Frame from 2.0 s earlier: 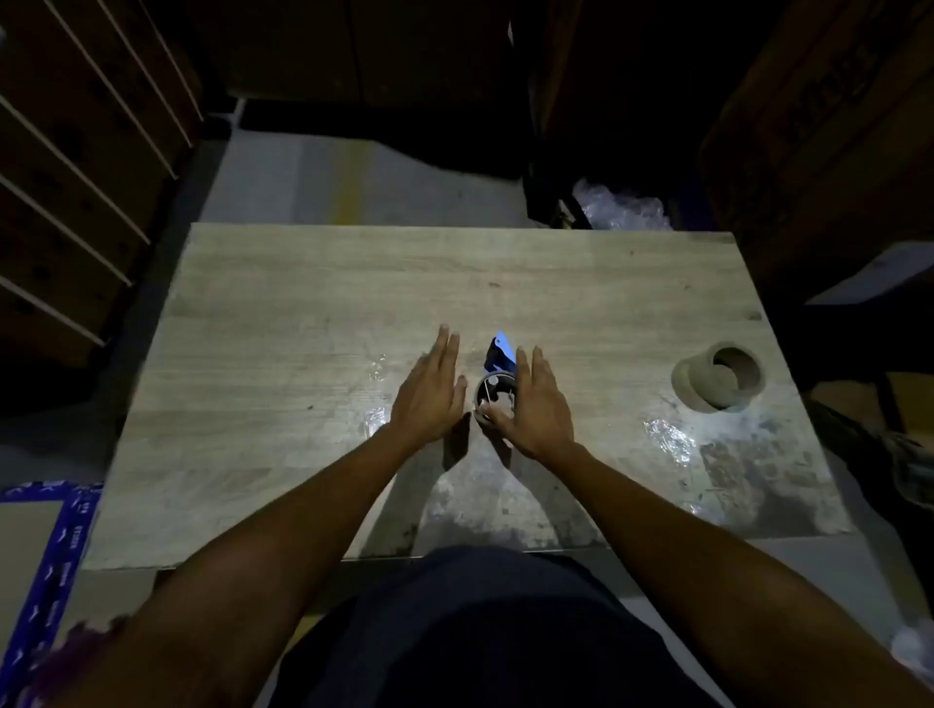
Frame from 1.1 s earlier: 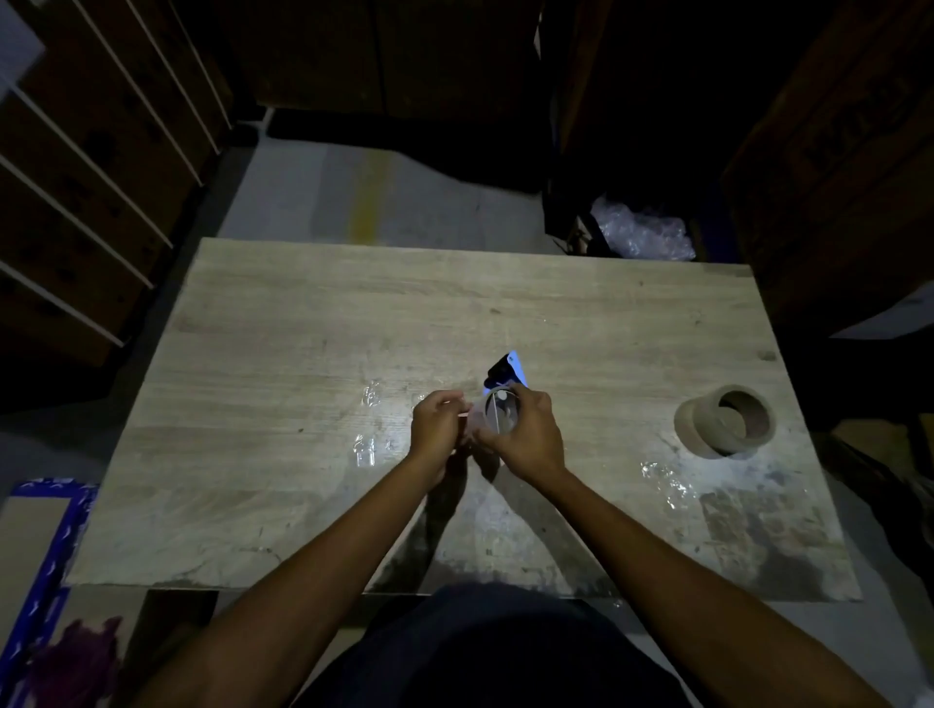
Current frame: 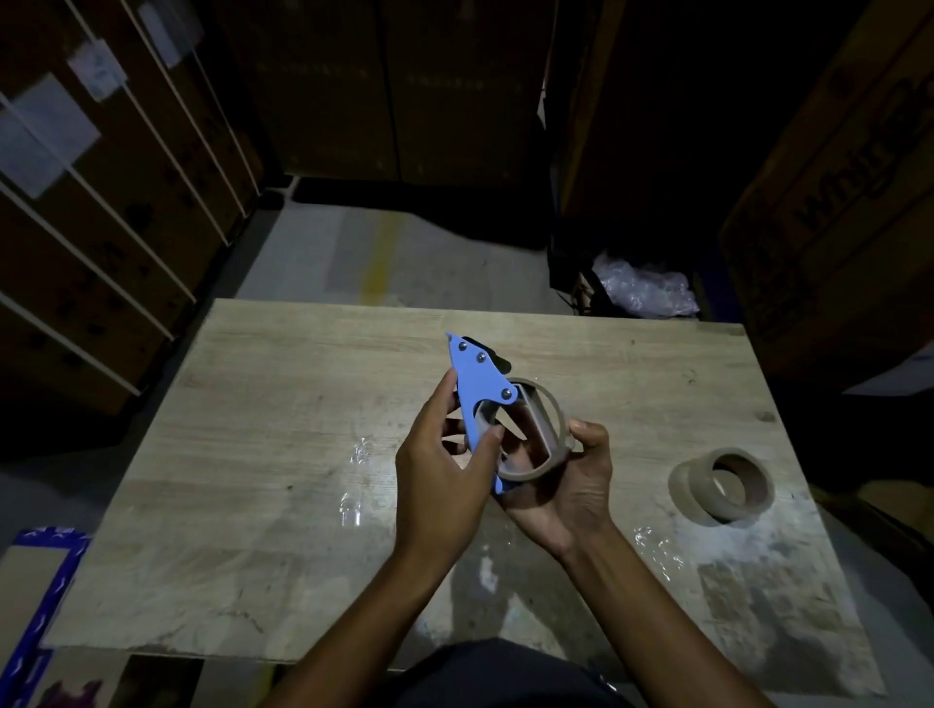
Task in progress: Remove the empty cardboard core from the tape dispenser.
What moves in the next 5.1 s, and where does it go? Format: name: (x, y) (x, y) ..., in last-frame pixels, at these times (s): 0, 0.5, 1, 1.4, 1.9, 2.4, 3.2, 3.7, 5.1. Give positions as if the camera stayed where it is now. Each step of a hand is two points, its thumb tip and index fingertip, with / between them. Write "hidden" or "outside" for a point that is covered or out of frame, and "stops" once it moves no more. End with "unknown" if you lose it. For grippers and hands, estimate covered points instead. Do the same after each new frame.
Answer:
blue tape dispenser: (479, 382) (496, 368) (503, 371) (504, 386) (517, 398) (517, 407) (504, 388) (508, 400) (451, 408)
empty cardboard core: (525, 431) (496, 434) (495, 441) (473, 449) (492, 467) (501, 476) (502, 456) (500, 467) (441, 475)
left hand: (492, 424)/(454, 365) (450, 388)/(488, 397) (496, 417)/(507, 397) (488, 426)/(501, 414) (481, 443)/(512, 425) (494, 449)/(496, 426) (446, 408)/(491, 417) (476, 459)/(492, 440) (435, 401)/(456, 417)
right hand: (555, 414)/(488, 383) (476, 460)/(510, 377) (463, 474)/(535, 388) (453, 488)/(509, 404) (548, 420)/(534, 384) (580, 403)/(543, 393) (554, 430)/(538, 411) (555, 427)/(543, 411) (413, 511)/(458, 410)

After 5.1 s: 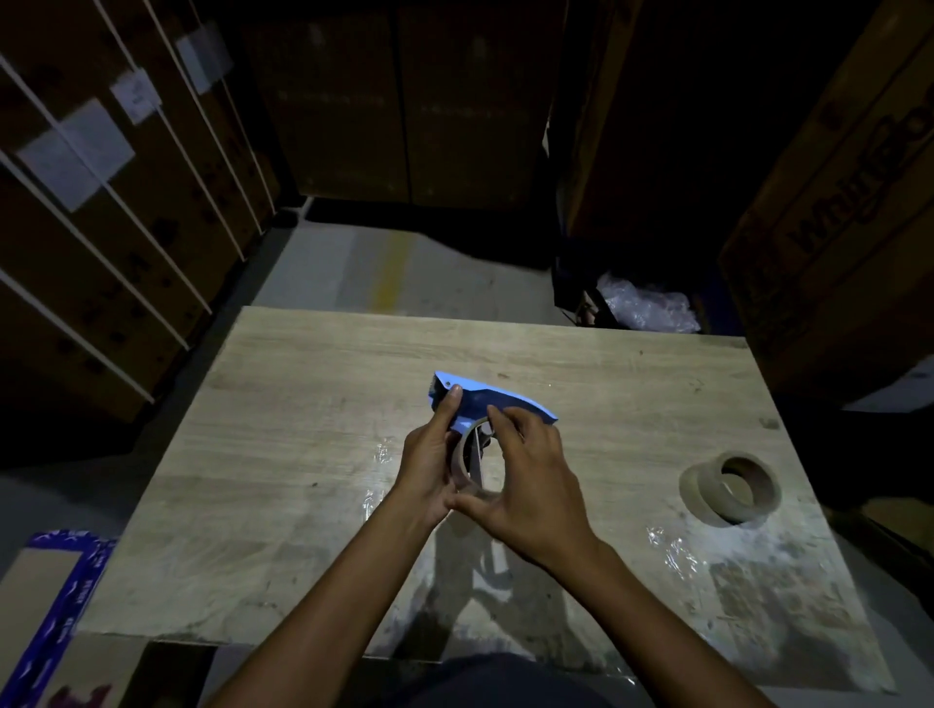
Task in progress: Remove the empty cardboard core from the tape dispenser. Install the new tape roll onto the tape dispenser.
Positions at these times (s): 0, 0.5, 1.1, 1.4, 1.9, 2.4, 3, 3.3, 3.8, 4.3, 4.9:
blue tape dispenser: (482, 401) (459, 402) (480, 428) (496, 445) (481, 464) stops
empty cardboard core: (477, 458) (475, 453) (533, 445) (545, 456) (530, 476) (582, 441) (682, 411) stops
clear tape roll: (738, 488) (738, 488) (738, 488) (738, 488) (738, 488) (738, 488) (738, 488) (738, 488) (738, 488) (739, 483) (707, 475)
left hand: (470, 391)/(487, 409) (458, 405)/(473, 412) (469, 421)/(476, 432) (486, 445)/(483, 450) (472, 465)/(469, 471) (554, 411)/(555, 424) (655, 402)/(665, 400) (657, 408)/(662, 402) (658, 409)/(662, 403) (708, 475)/(710, 470) (671, 476)/(680, 464)
right hand: (451, 492)/(491, 401) (457, 478)/(479, 405) (521, 448)/(542, 410) (536, 456)/(553, 429) (515, 479)/(531, 454) (558, 448)/(590, 407) (660, 417)/(688, 389) (658, 423)/(691, 386) (682, 416)/(728, 386) (720, 488)/(782, 462) (689, 491)/(742, 462)

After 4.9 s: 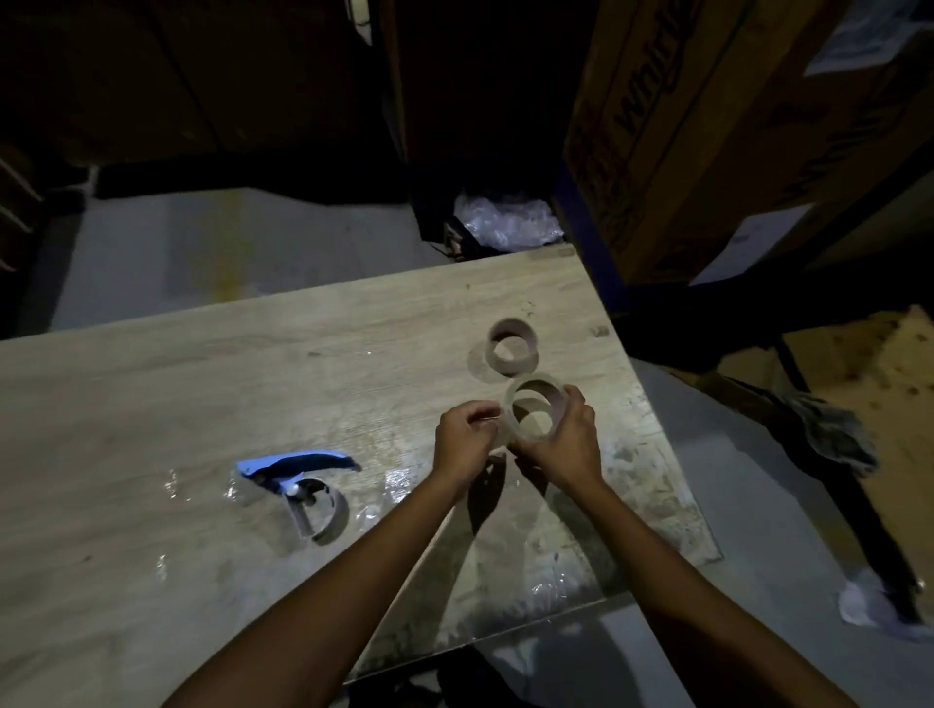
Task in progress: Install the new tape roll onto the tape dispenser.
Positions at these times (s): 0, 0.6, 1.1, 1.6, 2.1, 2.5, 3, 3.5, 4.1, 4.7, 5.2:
blue tape dispenser: (293, 473) (293, 473) (293, 473) (293, 473) (293, 473) (293, 473) (293, 473) (287, 465) (287, 438) (251, 442) (213, 410)
clear tape roll: (534, 409) (358, 443) (306, 477) (288, 508) (296, 505) (308, 500) (315, 501) (317, 502) (313, 488) (317, 478) (245, 480)
left hand: (490, 426)/(499, 409) (305, 480)/(298, 472) (236, 492)/(255, 489) (252, 509)/(257, 503) (244, 507)/(252, 502) (262, 491)/(258, 485) (266, 503)/(267, 505) (263, 516)/(270, 514) (258, 495)/(282, 499) (261, 493)/(251, 457) (149, 453)/(202, 454)
right hand: (509, 437)/(561, 388) (325, 486)/(376, 410) (273, 521)/(315, 440) (249, 550)/(288, 474) (259, 547)/(301, 470) (268, 542)/(311, 467) (292, 510)/(330, 451) (318, 470)/(323, 456) (312, 494)/(305, 496) (286, 512)/(266, 492) (264, 449)/(270, 452)

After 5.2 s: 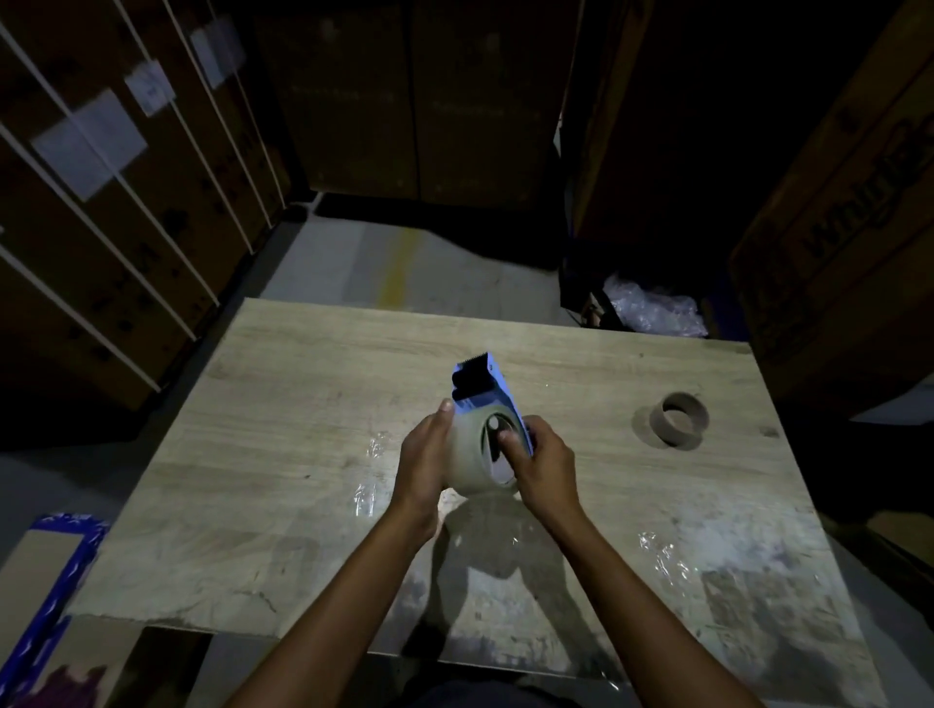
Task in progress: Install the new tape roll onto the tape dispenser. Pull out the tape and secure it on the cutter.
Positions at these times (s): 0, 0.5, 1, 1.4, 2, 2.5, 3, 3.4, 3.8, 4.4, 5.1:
blue tape dispenser: (485, 388) (485, 380) (480, 366) (463, 364) (446, 409) (432, 457) (438, 464) (419, 473) (424, 469) (429, 467) (435, 465)
clear tape roll: (483, 450) (483, 440) (478, 422) (469, 420) (449, 450) (443, 504) (442, 519) stops
left hand: (453, 403)/(477, 417) (477, 426)/(485, 415) (466, 405)/(476, 398) (461, 397)/(467, 391) (433, 436)/(430, 418) (437, 516)/(427, 472) (432, 539)/(431, 482) (430, 521)/(427, 484) (430, 519)/(433, 486) (431, 505)/(436, 487) (433, 479)/(432, 484)
right hand: (506, 430)/(505, 434) (530, 385)/(521, 412) (532, 384)/(501, 398) (517, 404)/(497, 377) (451, 466)/(448, 458) (450, 496)/(460, 486) (449, 480)/(456, 504) (440, 493)/(445, 506) (444, 493)/(436, 481) (445, 475)/(451, 483) (447, 474)/(449, 483)

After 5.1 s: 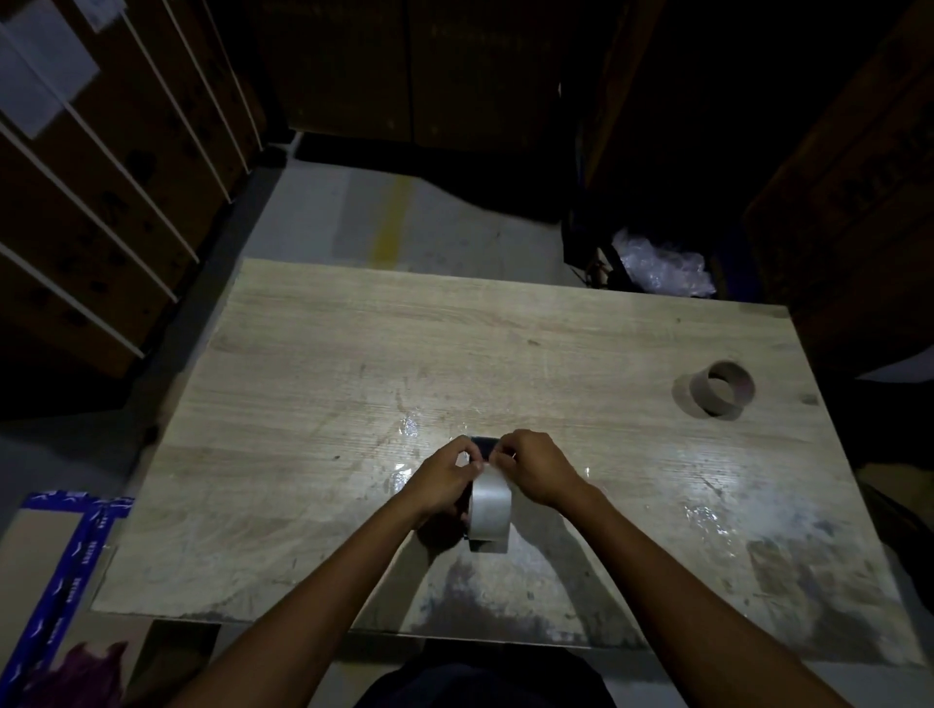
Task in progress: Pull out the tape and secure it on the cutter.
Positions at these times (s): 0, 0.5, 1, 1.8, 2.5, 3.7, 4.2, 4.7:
blue tape dispenser: (485, 447) (487, 446) (494, 451) (490, 446) (493, 456) (487, 443) (480, 400) (490, 381)
clear tape roll: (490, 504) (489, 503) (487, 502) (483, 497) (484, 506) (500, 497) (496, 461) (492, 455)
left hand: (482, 460)/(482, 466) (484, 455)/(477, 460) (484, 451)/(479, 459) (478, 434)/(466, 451) (486, 464)/(487, 457) (479, 419)/(506, 441) (464, 355)/(514, 383) (466, 338)/(522, 382)
right hand: (497, 455)/(498, 464) (499, 450)/(499, 459) (502, 447)/(503, 461) (504, 452)/(503, 461) (510, 448)/(510, 458) (503, 431)/(501, 441) (494, 387)/(493, 391) (500, 346)/(506, 358)

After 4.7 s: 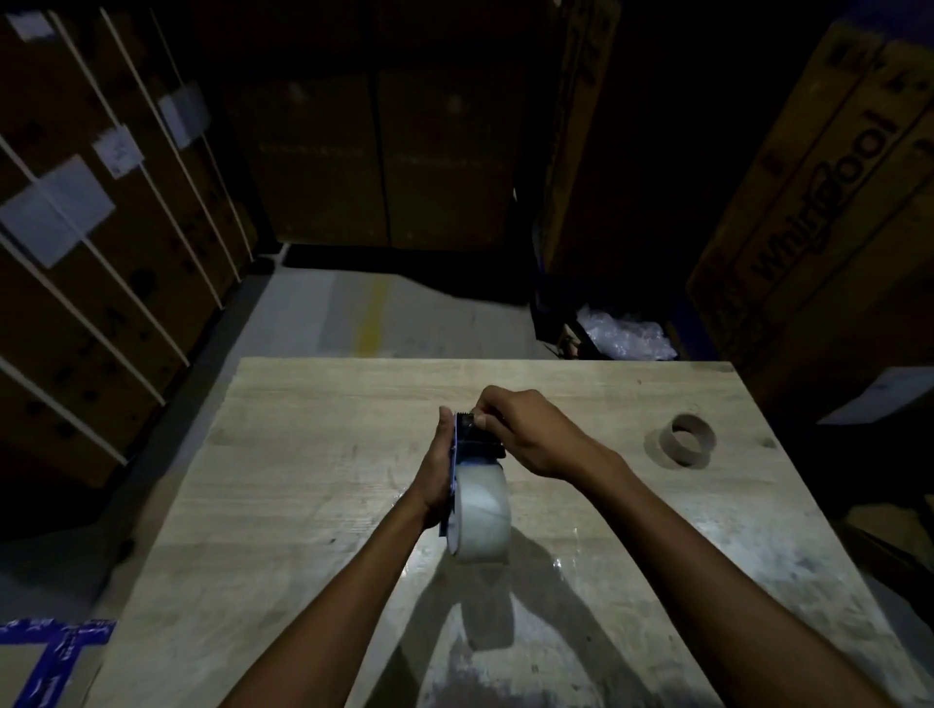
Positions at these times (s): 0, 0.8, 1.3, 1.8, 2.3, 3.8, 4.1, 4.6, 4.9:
blue tape dispenser: (473, 444) (500, 407) (532, 413) (535, 391) (536, 355) (498, 372) (484, 400) (478, 469) (484, 490)
clear tape roll: (480, 512) (493, 488) (527, 498) (535, 481) (550, 441) (548, 404) (536, 421) (521, 478) (520, 499)
left hand: (448, 407)/(501, 443) (482, 368)/(528, 389) (524, 383)/(550, 413) (530, 358)/(545, 385) (527, 317)/(529, 337) (458, 343)/(432, 360) (404, 376)/(431, 397) (426, 479)/(428, 469) (424, 501)/(435, 494)
right hand: (477, 411)/(483, 420) (509, 318)/(508, 335) (525, 330)/(523, 341) (523, 365)/(520, 376) (513, 353)/(517, 350) (525, 352)/(520, 359) (502, 390)/(505, 379) (486, 472)/(485, 443) (490, 503)/(488, 473)

